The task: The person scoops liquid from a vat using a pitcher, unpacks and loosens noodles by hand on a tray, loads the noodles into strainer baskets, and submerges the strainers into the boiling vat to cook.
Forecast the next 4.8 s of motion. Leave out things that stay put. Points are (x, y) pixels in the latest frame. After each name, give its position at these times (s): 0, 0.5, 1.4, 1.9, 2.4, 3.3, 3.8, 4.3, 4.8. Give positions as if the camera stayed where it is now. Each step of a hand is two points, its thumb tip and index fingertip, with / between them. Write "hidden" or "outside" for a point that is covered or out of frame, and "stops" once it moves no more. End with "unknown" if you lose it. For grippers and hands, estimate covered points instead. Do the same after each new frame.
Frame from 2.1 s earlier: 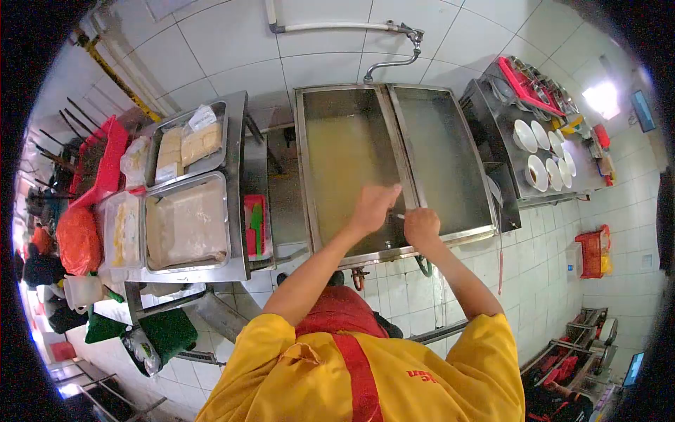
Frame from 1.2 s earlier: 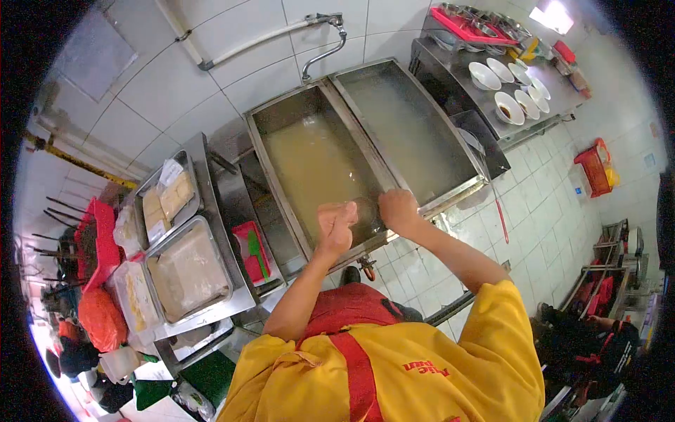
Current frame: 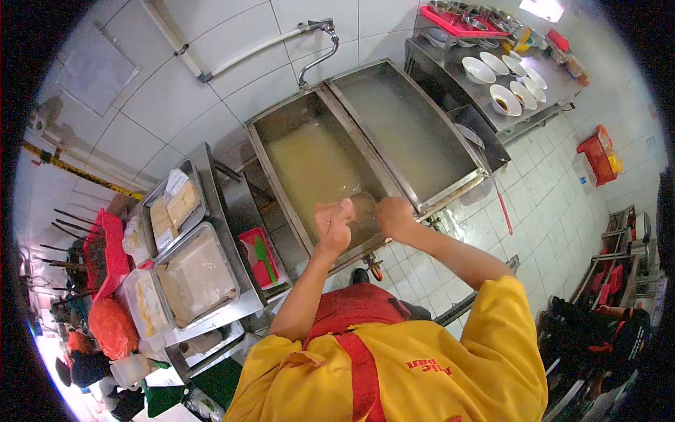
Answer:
clear plastic noodle bag: (134, 241) (134, 241) (134, 241) (134, 241) (134, 241) (134, 241) (131, 250) (98, 245) (159, 271)
thin metal utensil: (370, 216) (371, 213) (373, 208) (518, 202) (508, 153) hidden hidden hidden hidden
left hand: (343, 201)/(342, 222) (347, 199)/(345, 221) (349, 189)/(346, 213) (321, 171)/(308, 150) (279, 300)/(278, 295) (182, 335)/(185, 338) (143, 348)/(148, 348) (114, 307)/(103, 303) (152, 296)/(167, 294)
right hand: (382, 217)/(385, 218) (383, 215)/(386, 215) (386, 212)/(389, 214) (519, 208)/(512, 198) (513, 161)/(514, 155) (172, 159)/(170, 144) (127, 262)/(130, 255) (66, 240)/(71, 235) (145, 286)/(141, 266)

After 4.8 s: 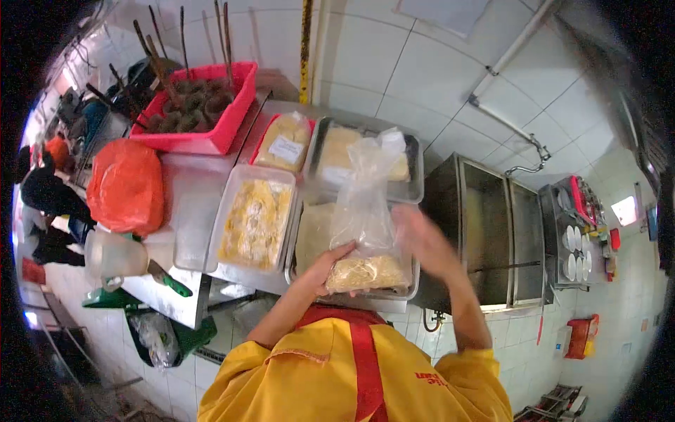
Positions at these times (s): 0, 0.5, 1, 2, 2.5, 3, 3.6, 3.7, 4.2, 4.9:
clear plastic noodle bag: (365, 216) (346, 252) (353, 239) (314, 220) (309, 230) (196, 246) (174, 184) stops
bundle of yellow noodles: hidden hidden hidden hidden hidden (343, 241) (358, 230) (375, 232) (369, 244) (381, 252)
left hand: (350, 240)/(366, 250) (348, 283)/(341, 269) (331, 255)/(318, 223) (308, 256)/(306, 241) (295, 253)/(291, 233) (195, 256)/(185, 248) (304, 243)/(289, 222) (348, 260)/(343, 239) (327, 269)/(330, 250) (323, 272)/(321, 258)
right hand: (398, 235)/(399, 208) (384, 278)/(381, 272) (410, 192)/(399, 208) (309, 267)/(298, 249) (292, 263)/(287, 230) (335, 253)/(330, 235) (357, 239)/(360, 217) (374, 245)/(387, 216) (380, 258)/(382, 243) (368, 259)/(373, 242)

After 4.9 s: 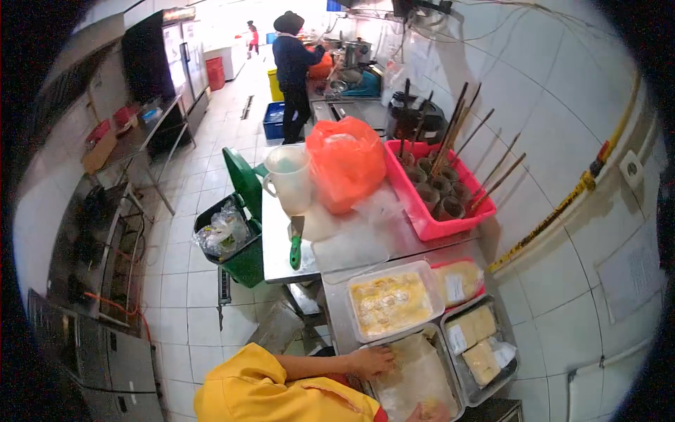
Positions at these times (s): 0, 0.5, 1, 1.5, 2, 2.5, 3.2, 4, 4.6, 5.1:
bundle of yellow noodles: (427, 406) (424, 395) (400, 400) (437, 413) (431, 411) (412, 399) (428, 404) (422, 403) (411, 409) (416, 410)
left hand: (379, 373)/(391, 366) (381, 374)/(396, 367) (379, 374)/(393, 368) (378, 376)/(393, 370) (377, 375)/(392, 370) (374, 379)/(391, 372) (393, 385)/(408, 376) (411, 394)/(426, 383) (418, 406)/(435, 395) (424, 402)/(441, 393)
right hand: (416, 401)/(432, 396) (420, 397)/(430, 398) (408, 401)/(422, 397) (423, 411)/(436, 407) (421, 407)/(434, 405) (413, 407)/(424, 404) (411, 405)/(420, 404) (421, 408)/(428, 409) stops

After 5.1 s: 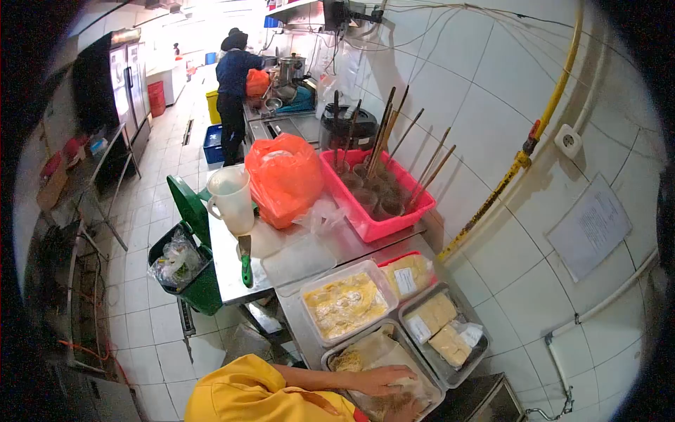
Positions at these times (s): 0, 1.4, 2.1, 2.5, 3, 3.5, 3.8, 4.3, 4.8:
left hand: (401, 391)/(415, 379) (396, 396)/(406, 384) (402, 396)/(403, 392) (398, 394)/(404, 391) (396, 398)/(396, 396) (400, 403)/(404, 396) (397, 397)/(394, 387) (399, 401)/(408, 391) (395, 400)/(408, 391)

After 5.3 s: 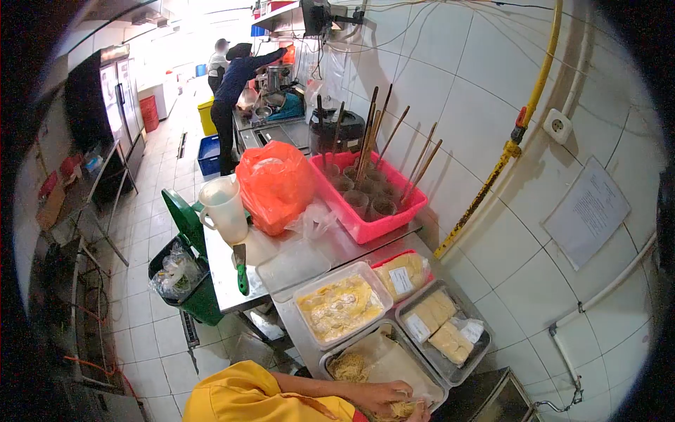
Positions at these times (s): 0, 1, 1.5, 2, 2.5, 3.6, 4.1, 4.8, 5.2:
bundle of yellow noodles: (398, 408) (400, 401) (394, 404) (391, 402) (417, 411) (400, 407) (415, 406) (419, 400) (410, 395)
left hand: (396, 413)/(412, 401) (399, 395)/(398, 401) (385, 410)/(386, 399) (389, 396)/(404, 392) (388, 417)/(396, 410) (401, 412)/(420, 389) (400, 405)/(410, 395) (411, 390)/(412, 387) (411, 383)/(408, 380)
right hand: (415, 405)/(412, 401) (404, 405)/(415, 397) (393, 412)/(398, 407) (402, 417)/(405, 414) (444, 415)/(445, 403) (407, 404)/(412, 400) (440, 408)/(447, 399) (453, 405)/(455, 398) (421, 403)/(422, 397)

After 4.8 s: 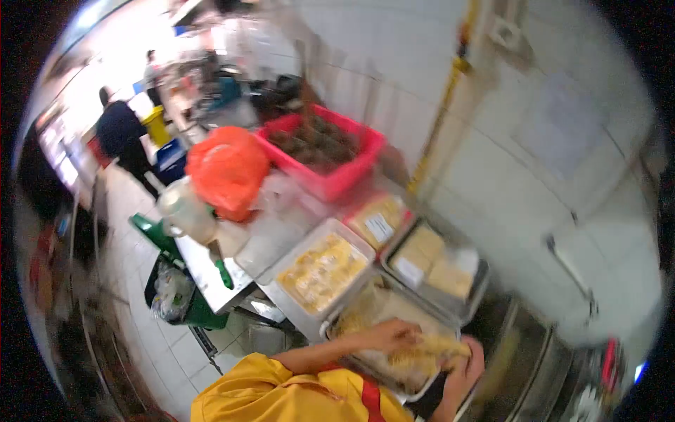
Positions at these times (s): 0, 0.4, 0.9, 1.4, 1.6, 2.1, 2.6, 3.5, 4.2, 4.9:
bundle of yellow noodles: (427, 351) (417, 348) (426, 352) (421, 346) (420, 346) (423, 345) (414, 344) (414, 343) (419, 345) (411, 350)
left hand: (417, 342)/(418, 338) (415, 335)/(410, 333) (409, 357)/(419, 349) (409, 335)/(428, 325) (412, 337)/(421, 334) (412, 339)/(422, 329) (413, 337)/(413, 335) (414, 332)/(415, 333) (414, 334)/(415, 330) (401, 332)/(402, 331)
right hand: (464, 351)/(464, 342) (431, 354)/(430, 346) (445, 348)/(449, 349) (434, 353)/(440, 346) (426, 352)/(430, 343) (429, 344)/(435, 339) (430, 343)/(426, 348) (421, 347)/(422, 345) (437, 342)/(439, 341) (452, 345)/(457, 338)

